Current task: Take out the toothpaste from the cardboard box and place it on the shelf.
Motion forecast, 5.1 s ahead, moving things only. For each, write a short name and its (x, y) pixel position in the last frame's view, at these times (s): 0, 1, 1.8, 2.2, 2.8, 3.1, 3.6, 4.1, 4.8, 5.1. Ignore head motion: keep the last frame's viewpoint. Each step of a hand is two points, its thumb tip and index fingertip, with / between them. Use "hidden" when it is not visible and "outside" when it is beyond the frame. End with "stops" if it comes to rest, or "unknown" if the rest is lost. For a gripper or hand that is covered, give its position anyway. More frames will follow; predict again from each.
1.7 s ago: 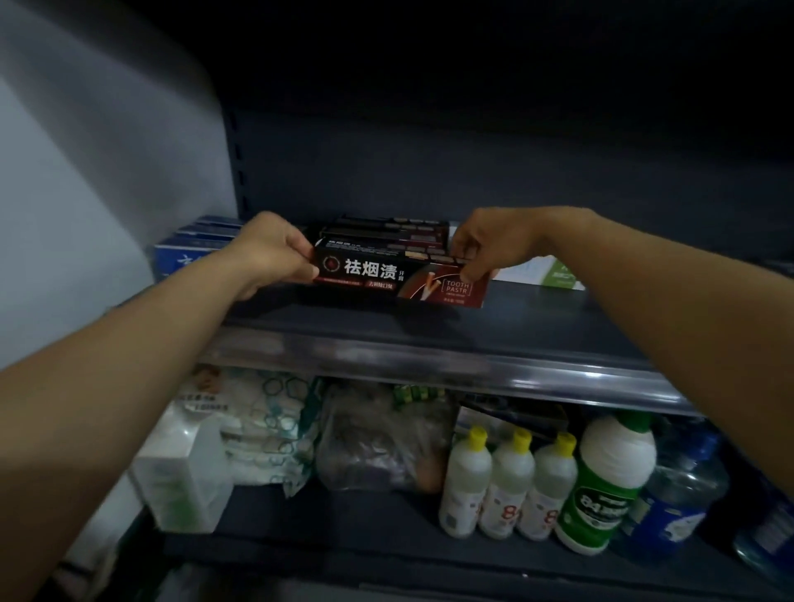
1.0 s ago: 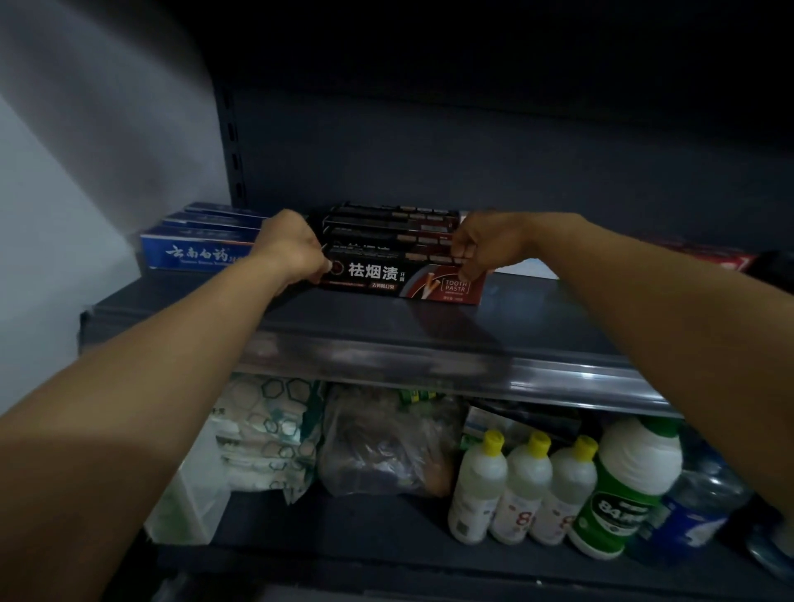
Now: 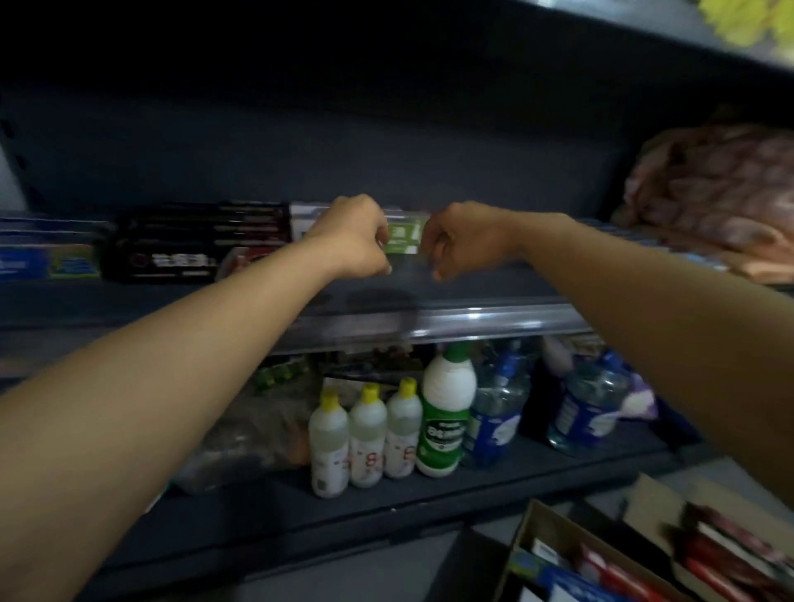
blue toothpaste box: (564, 583) (564, 583) (573, 600) (581, 564) (619, 472) (577, 415) (368, 242) (124, 231) outside outside
left hand: (391, 270)/(386, 241) outside/(651, 581) (583, 594)/(583, 561) (579, 566)/(581, 535) (602, 486)/(617, 471) (600, 441)/(608, 415) (385, 269)/(385, 241) (96, 248)/(103, 222) outside outside
right hand: (433, 277)/(426, 255) outside/(706, 595) outside/(614, 593) (649, 583)/(639, 549) (701, 445)/(652, 415) (649, 372)/(586, 337) (456, 287)/(453, 241) (221, 266)/(217, 240) (65, 276)/(69, 261) (49, 284)/(64, 269)

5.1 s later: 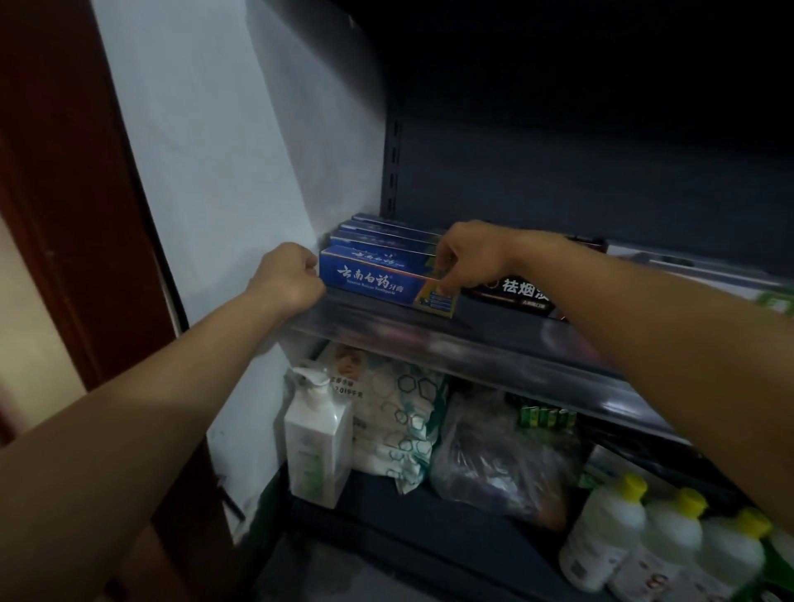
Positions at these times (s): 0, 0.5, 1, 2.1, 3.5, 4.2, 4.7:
blue toothpaste box: (387, 282) (393, 284) (421, 295) hidden hidden hidden hidden
left hand: (312, 283)/(315, 277) (334, 276)/(335, 262) (437, 280)/(431, 254) outside outside outside outside
right hand: (438, 292)/(442, 280) (445, 289)/(452, 264) (534, 302)/(524, 257) outside outside outside outside

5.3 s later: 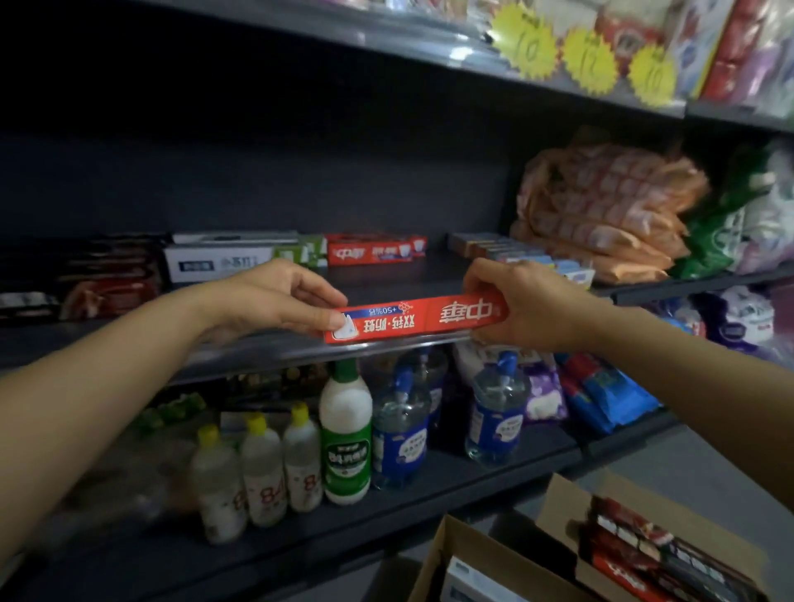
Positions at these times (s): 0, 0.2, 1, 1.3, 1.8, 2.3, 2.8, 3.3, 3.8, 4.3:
red toothpaste box: (416, 318) (375, 299) (414, 247) (402, 223) (383, 229) (390, 248) (395, 260) (381, 264) (379, 259) (371, 251)
left hand: (345, 326)/(350, 306) (310, 300)/(317, 279) (370, 270)/(363, 254) (368, 253)/(368, 251) (382, 266)/(372, 269) (332, 232)/(315, 210) (354, 263)/(351, 248) (345, 262)/(344, 252) (343, 262)/(342, 254) (398, 268)/(384, 241)
right hand: (472, 333)/(468, 292) (438, 321)/(434, 277) (458, 252)/(443, 219) (435, 213)/(443, 188) (372, 240)/(376, 238) (404, 246)/(395, 240) (413, 250)/(398, 241) (398, 250)/(385, 242) (389, 244)/(388, 240) (440, 261)/(426, 248)

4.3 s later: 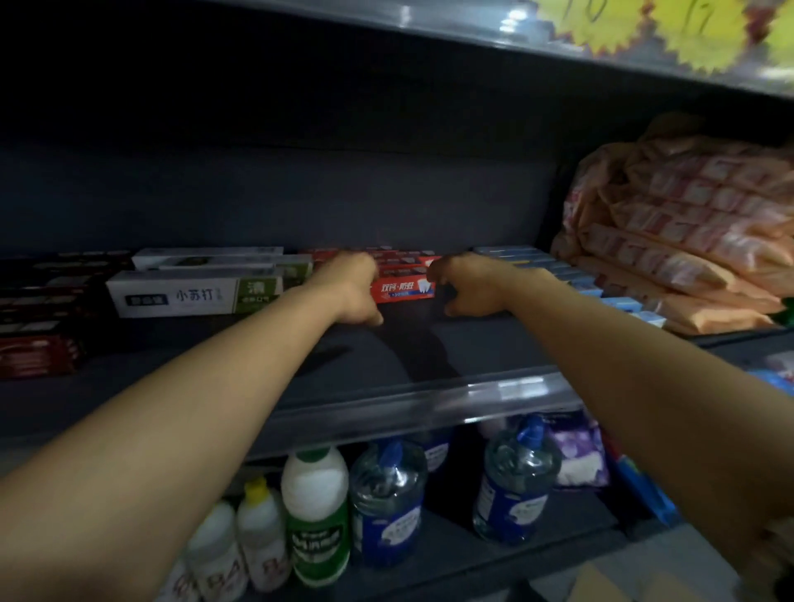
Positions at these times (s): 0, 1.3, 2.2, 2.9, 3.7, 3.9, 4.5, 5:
white and green toothpaste box: hidden outside outside outside (205, 360) (185, 336) (232, 314) (237, 310)
left hand: (386, 320)/(374, 278) outside outside outside (50, 426)/(95, 335) (50, 390)/(80, 311) (138, 359)/(153, 297) (152, 324)/(168, 286)
right hand: (446, 308)/(431, 287) outside outside outside (309, 375)/(294, 329) (270, 338)/(266, 317) (292, 310)/(286, 289) (292, 307)/(286, 279)

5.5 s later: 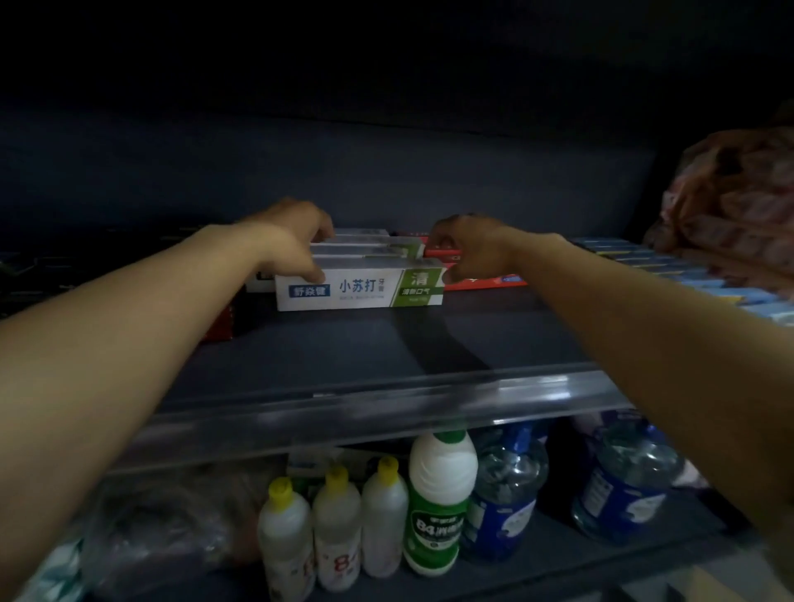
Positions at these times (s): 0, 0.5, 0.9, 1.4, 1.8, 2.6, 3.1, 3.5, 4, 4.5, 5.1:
black and red toothpaste box: outside outside outside outside outside outside outside (676, 300) (395, 264) (188, 275) (32, 355)
left hand: (326, 282)/(333, 233) (602, 394)/(596, 321) outside/(786, 572) outside outside outside/(779, 571) (720, 511)/(695, 438) (637, 415)/(629, 385) (392, 342)/(390, 333) (137, 314)/(154, 284) outside/(27, 301)
right hand: (446, 278)/(432, 244) (662, 369)/(635, 318) outside outside outside outside outside (644, 291)/(633, 270) (468, 251)/(481, 217) (319, 237)/(284, 144) (198, 330)/(199, 303)

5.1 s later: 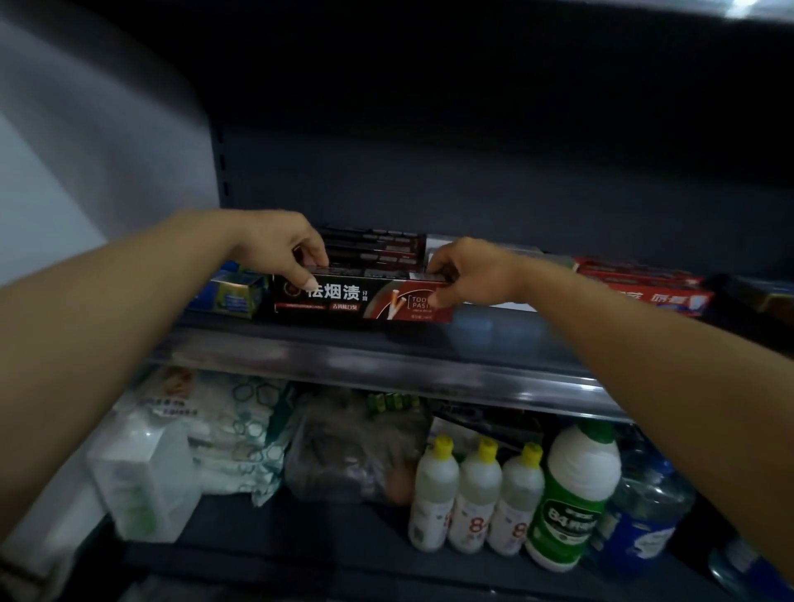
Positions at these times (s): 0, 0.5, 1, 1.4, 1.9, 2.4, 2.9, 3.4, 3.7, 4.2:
black and red toothpaste box: (362, 297) (356, 308) (382, 314) stops
left hand: (317, 287)/(328, 267) (310, 297)/(323, 274) (456, 304)/(466, 262) (684, 405)/(679, 347) outside outside outside outside outside outside
right hand: (430, 301)/(426, 284) (424, 312)/(418, 289) (519, 320)/(511, 278) (766, 428)/(750, 369) outside outside outside outside outside outside

